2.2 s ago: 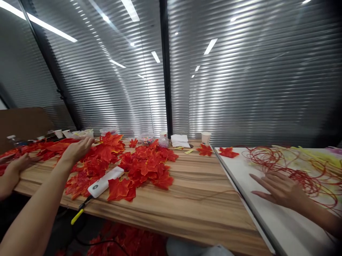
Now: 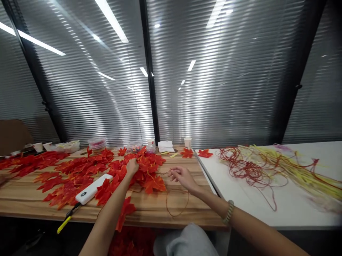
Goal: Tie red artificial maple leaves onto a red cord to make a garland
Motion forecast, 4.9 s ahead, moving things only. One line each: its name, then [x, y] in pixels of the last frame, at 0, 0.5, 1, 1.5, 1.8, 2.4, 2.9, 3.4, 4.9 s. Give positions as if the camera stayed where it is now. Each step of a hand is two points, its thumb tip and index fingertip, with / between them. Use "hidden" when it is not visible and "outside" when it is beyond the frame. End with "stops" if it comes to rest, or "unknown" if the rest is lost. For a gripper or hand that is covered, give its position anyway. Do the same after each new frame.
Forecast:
red garland cord: [176, 213] [167, 187] [189, 176] [187, 173] [186, 169] stops
red maple leaf sprig: [137, 161] [101, 110] [158, 168] [159, 170] [160, 169] [161, 171] [160, 171] [160, 172] [162, 173]
left hand: [139, 162]/[138, 161] [109, 114]/[106, 112] [161, 163]/[161, 158] [163, 167]/[163, 162] [162, 168]/[163, 162] [164, 168]/[164, 163] [164, 169]/[164, 164] [164, 169]/[164, 164] [165, 171]/[165, 166]
right hand: [170, 170]/[170, 171] [164, 160]/[163, 162] [164, 163]/[162, 162] [164, 167]/[161, 166] [165, 166]/[162, 166] [164, 167]/[161, 167] stops

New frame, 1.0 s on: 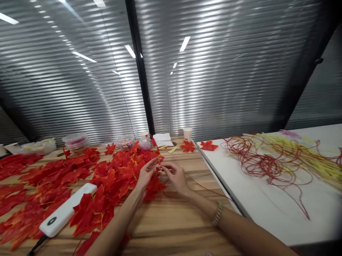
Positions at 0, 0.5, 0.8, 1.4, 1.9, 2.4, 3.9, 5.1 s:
red garland cord: [199, 185] [195, 180] [195, 175] [194, 173] [192, 171] stops
red maple leaf sprig: [155, 173] [157, 175] [158, 173] [159, 176] [158, 177] [158, 177] [161, 178] [164, 188]
left hand: [159, 168]/[158, 159] [162, 174]/[161, 165] [161, 175]/[161, 165] [164, 175]/[162, 166] [164, 176]/[162, 167] [163, 176]/[162, 167] [165, 178]/[165, 170] [163, 174]/[161, 174]
right hand: [164, 167]/[161, 167] [163, 173]/[159, 172] [164, 172]/[160, 172] [164, 174]/[160, 173] [165, 175]/[160, 173] [165, 175]/[160, 174] [164, 176]/[160, 175] [164, 172]/[162, 172]

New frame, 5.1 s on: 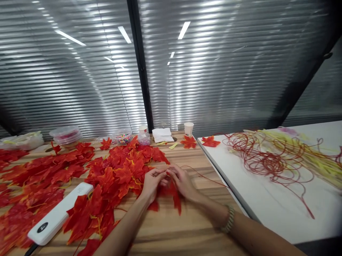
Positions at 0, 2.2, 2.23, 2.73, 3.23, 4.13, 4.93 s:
red garland cord: [197, 172] [184, 223] [183, 223] [202, 205] [202, 202] [205, 190] [206, 191]
red maple leaf sprig: [168, 188] outside outside [128, 230] stops
red maple leaf sprig: hidden hidden hidden [104, 179] [106, 177] [146, 167] [161, 186]
left hand: [166, 174]/[164, 173] outside outside [102, 179]/[103, 176] [101, 182]/[100, 182] [142, 160]/[140, 157] [158, 183]/[158, 178]
right hand: [168, 172]/[165, 171] [141, 204]/[143, 208] [140, 202]/[142, 207] [149, 192]/[144, 193] [152, 189]/[145, 185] [161, 183]/[159, 184] [160, 192]/[159, 196]

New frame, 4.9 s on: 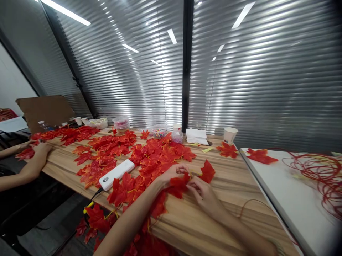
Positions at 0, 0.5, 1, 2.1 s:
red garland cord: [244, 204] [245, 202] [245, 203] [249, 210]
red maple leaf sprig: [190, 180] [186, 174] stops
left hand: [188, 176]/[188, 172] [189, 174]/[190, 163] [189, 174]/[193, 167] [192, 178]/[196, 170]
right hand: [188, 185]/[187, 189] [190, 181]/[189, 184] [195, 175]/[192, 177] [193, 176]/[191, 177]

